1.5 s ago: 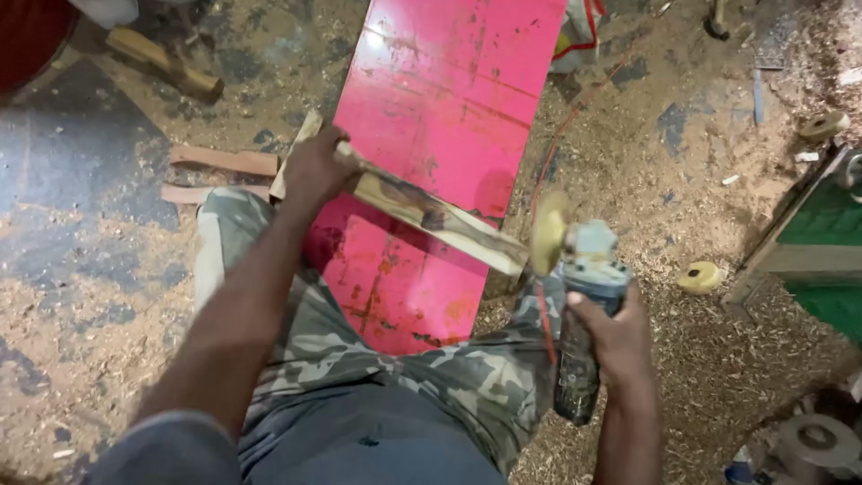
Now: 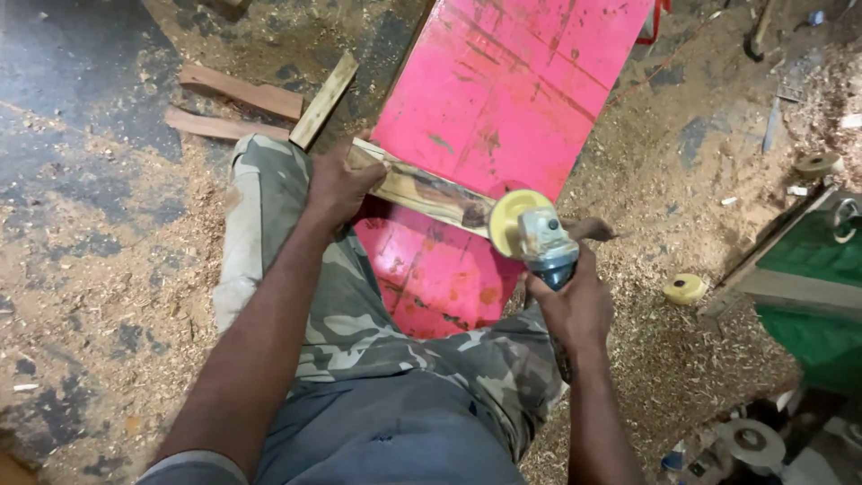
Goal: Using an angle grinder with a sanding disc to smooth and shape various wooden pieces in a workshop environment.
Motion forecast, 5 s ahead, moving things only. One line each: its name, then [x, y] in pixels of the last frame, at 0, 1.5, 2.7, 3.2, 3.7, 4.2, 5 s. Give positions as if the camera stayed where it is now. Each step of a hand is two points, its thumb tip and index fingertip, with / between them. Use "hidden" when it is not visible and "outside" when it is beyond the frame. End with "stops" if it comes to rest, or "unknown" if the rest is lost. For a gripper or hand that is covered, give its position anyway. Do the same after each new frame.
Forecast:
angle grinder with yellow sanding disc: [550, 256] [547, 250] [519, 253] [500, 235] [488, 223] [488, 223] [513, 242]
curved pale wooden piece with dark grain: [455, 203] [452, 201] [452, 195] [431, 190] [419, 183] [416, 182] [447, 195]
left hand: [386, 167]/[374, 133] [386, 169]/[375, 131] [376, 146]/[376, 128] [375, 149]/[376, 132] [369, 146]/[374, 128] stops
right hand: [527, 281]/[574, 244] [524, 275]/[568, 224] [502, 274]/[541, 229] [483, 261]/[524, 208] [474, 251]/[513, 198] [469, 251]/[515, 201] [500, 269]/[543, 220]

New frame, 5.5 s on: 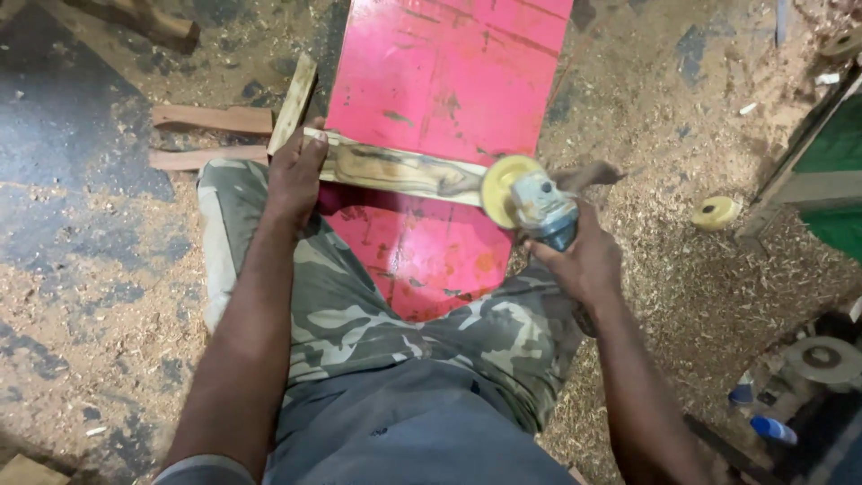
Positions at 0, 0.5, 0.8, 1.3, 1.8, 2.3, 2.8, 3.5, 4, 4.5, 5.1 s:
angle grinder with yellow sanding disc: [551, 221] [479, 229] [475, 210] [529, 220] [603, 252] [570, 249] [508, 237] [509, 222] [549, 223] [629, 220] [634, 219]
curved pale wooden piece with dark grain: [431, 176] [423, 169] [408, 167] [428, 172] [423, 167] [470, 165] [468, 168] [442, 172] [469, 173] [469, 175] [450, 171]
left hand: [320, 137]/[327, 121] [321, 136]/[328, 121] [324, 134]/[330, 121] [323, 136]/[326, 120] [340, 154]/[327, 116] [379, 202]/[354, 164] [372, 206]/[360, 166] [372, 204]/[360, 164] [370, 204]/[358, 163] [369, 204]/[357, 161] [343, 184]/[335, 146]
right hand: [532, 248]/[572, 196] [471, 258]/[499, 196] [465, 241]/[497, 183] [510, 250]/[550, 196] [577, 271]/[628, 229] [546, 271]/[594, 230] [493, 263]/[531, 216] [495, 249]/[534, 201] [532, 248]/[575, 196] [605, 244]/[648, 217] [611, 243]/[658, 199]

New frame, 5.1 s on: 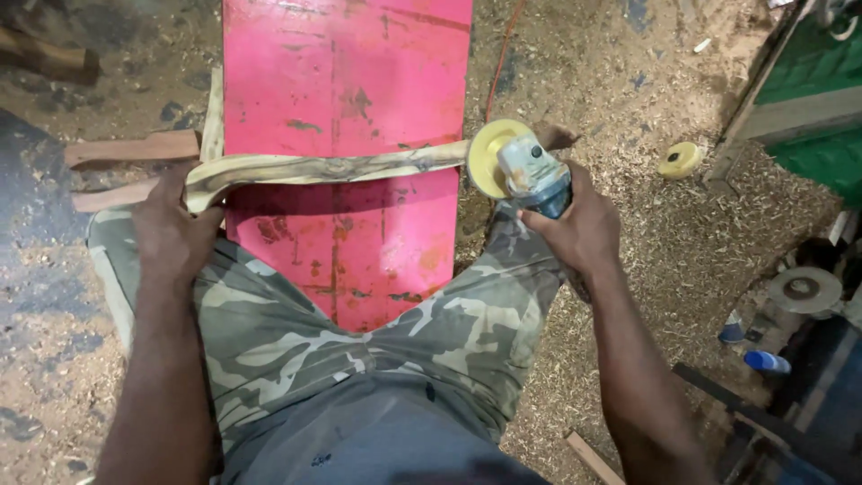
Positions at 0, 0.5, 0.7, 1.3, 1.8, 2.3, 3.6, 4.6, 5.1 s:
angle grinder with yellow sanding disc: [543, 187] [469, 190] [434, 190] [305, 185] [410, 194] [514, 178] [421, 198] [394, 226] [497, 226]
curved pale wooden piece with dark grain: [343, 168] [333, 167] [324, 170] [329, 162] [318, 168] [334, 166] [328, 164] [306, 171] [329, 175]
right hand: [522, 218]/[565, 161] [461, 222]/[488, 149] [430, 226]/[451, 153] [314, 227]/[319, 145] [408, 234]/[431, 159] [499, 216]/[533, 159] [414, 240]/[439, 166] [384, 261]/[414, 185] [476, 261]/[518, 205]

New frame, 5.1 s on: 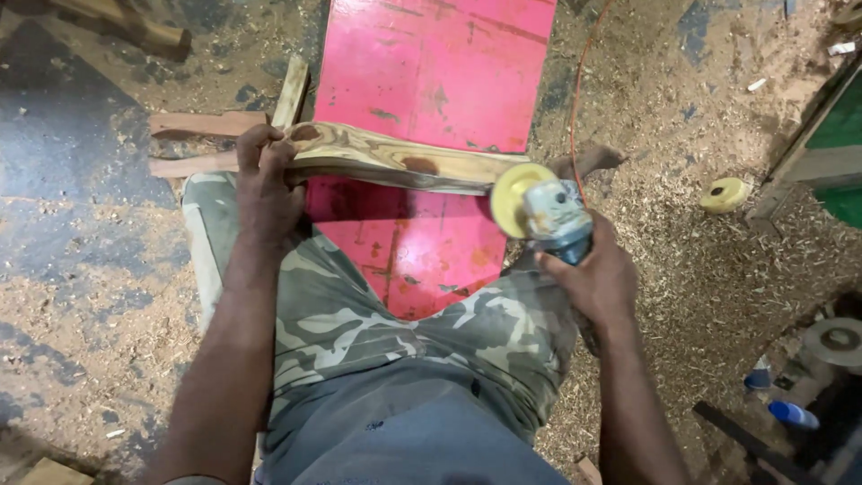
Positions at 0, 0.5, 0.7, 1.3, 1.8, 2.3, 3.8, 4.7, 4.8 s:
angle grinder with yellow sanding disc: [563, 230] [569, 240] [527, 232] [470, 217] [457, 212] [498, 215] [465, 220] [493, 218] [505, 218]
curved pale wooden piece with dark grain: [409, 164] [413, 185] [408, 181] [393, 177] [385, 175] [405, 177] [395, 175] [407, 175] [408, 176]
left hand: [296, 177]/[293, 151] [308, 205]/[317, 161] [303, 187]/[307, 135] stops
right hand: [540, 261]/[585, 213] [543, 268]/[589, 222] [510, 264]/[543, 208] [464, 251]/[487, 187] [449, 245]/[471, 182] [489, 246]/[518, 187] [451, 249]/[483, 191] [478, 248]/[514, 192] [488, 248]/[525, 195]

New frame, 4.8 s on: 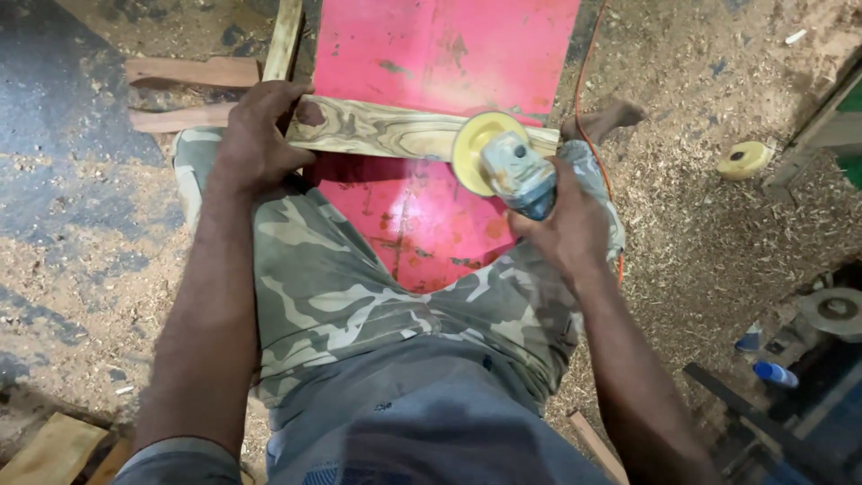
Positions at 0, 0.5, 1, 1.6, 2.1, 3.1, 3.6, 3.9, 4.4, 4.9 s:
angle grinder with yellow sanding disc: [528, 185] [490, 179] [534, 189] [666, 226] [680, 252] [663, 248] [622, 223] [634, 197] [600, 181] [599, 167]
curved pale wooden piece with dark grain: [422, 135] [416, 133] [414, 139] [414, 145] [411, 134] [421, 60] [455, 60] [465, 69] [464, 65] [458, 67]
left hand: [307, 151]/[307, 88] [306, 150]/[305, 86] [301, 159]/[299, 95] [366, 164]/[347, 113] [437, 171]/[457, 118] [427, 93]/[364, 15] [468, 101]/[469, 42] [478, 103]/[477, 40] [478, 93]/[480, 31] [470, 97]/[480, 34]
right hand: [508, 217]/[551, 158] [470, 214]/[520, 152] [509, 218]/[559, 163] [635, 227]/[696, 204] [646, 250]/[701, 235] [634, 252]/[682, 230] [609, 228]/[630, 203] [617, 200]/[650, 176] [570, 201]/[637, 157] [569, 192]/[629, 143]

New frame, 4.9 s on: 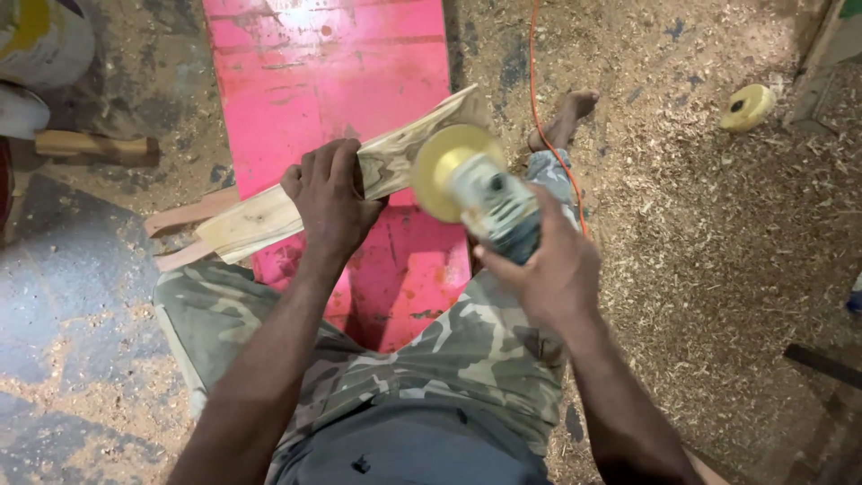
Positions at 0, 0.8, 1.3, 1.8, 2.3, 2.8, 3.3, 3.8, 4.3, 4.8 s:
angle grinder with yellow sanding disc: [504, 221] [541, 216] [593, 228] [569, 240] [551, 246] [514, 245] [353, 232] [302, 178] [304, 189] [283, 185]
curved pale wooden piece with dark grain: [353, 174] [350, 173] [360, 168] [293, 146] [280, 163] [317, 180] [300, 175] [272, 190] [253, 160] [237, 149]
left hand: [379, 190]/[356, 145] [382, 181]/[351, 144] [386, 187]/[349, 141] [271, 158]/[293, 152] [249, 146]/[260, 134] [277, 186]/[267, 196] [205, 127]/[203, 123] [197, 129]/[192, 115] stops
right hand: [480, 254]/[528, 187] [517, 238]/[560, 180] [567, 240]/[609, 202] [552, 255]/[570, 212] [532, 261]/[552, 217] [489, 265]/[524, 216] [345, 266]/[364, 194] [290, 214]/[314, 141] [296, 224]/[312, 151] [280, 221]/[291, 146]

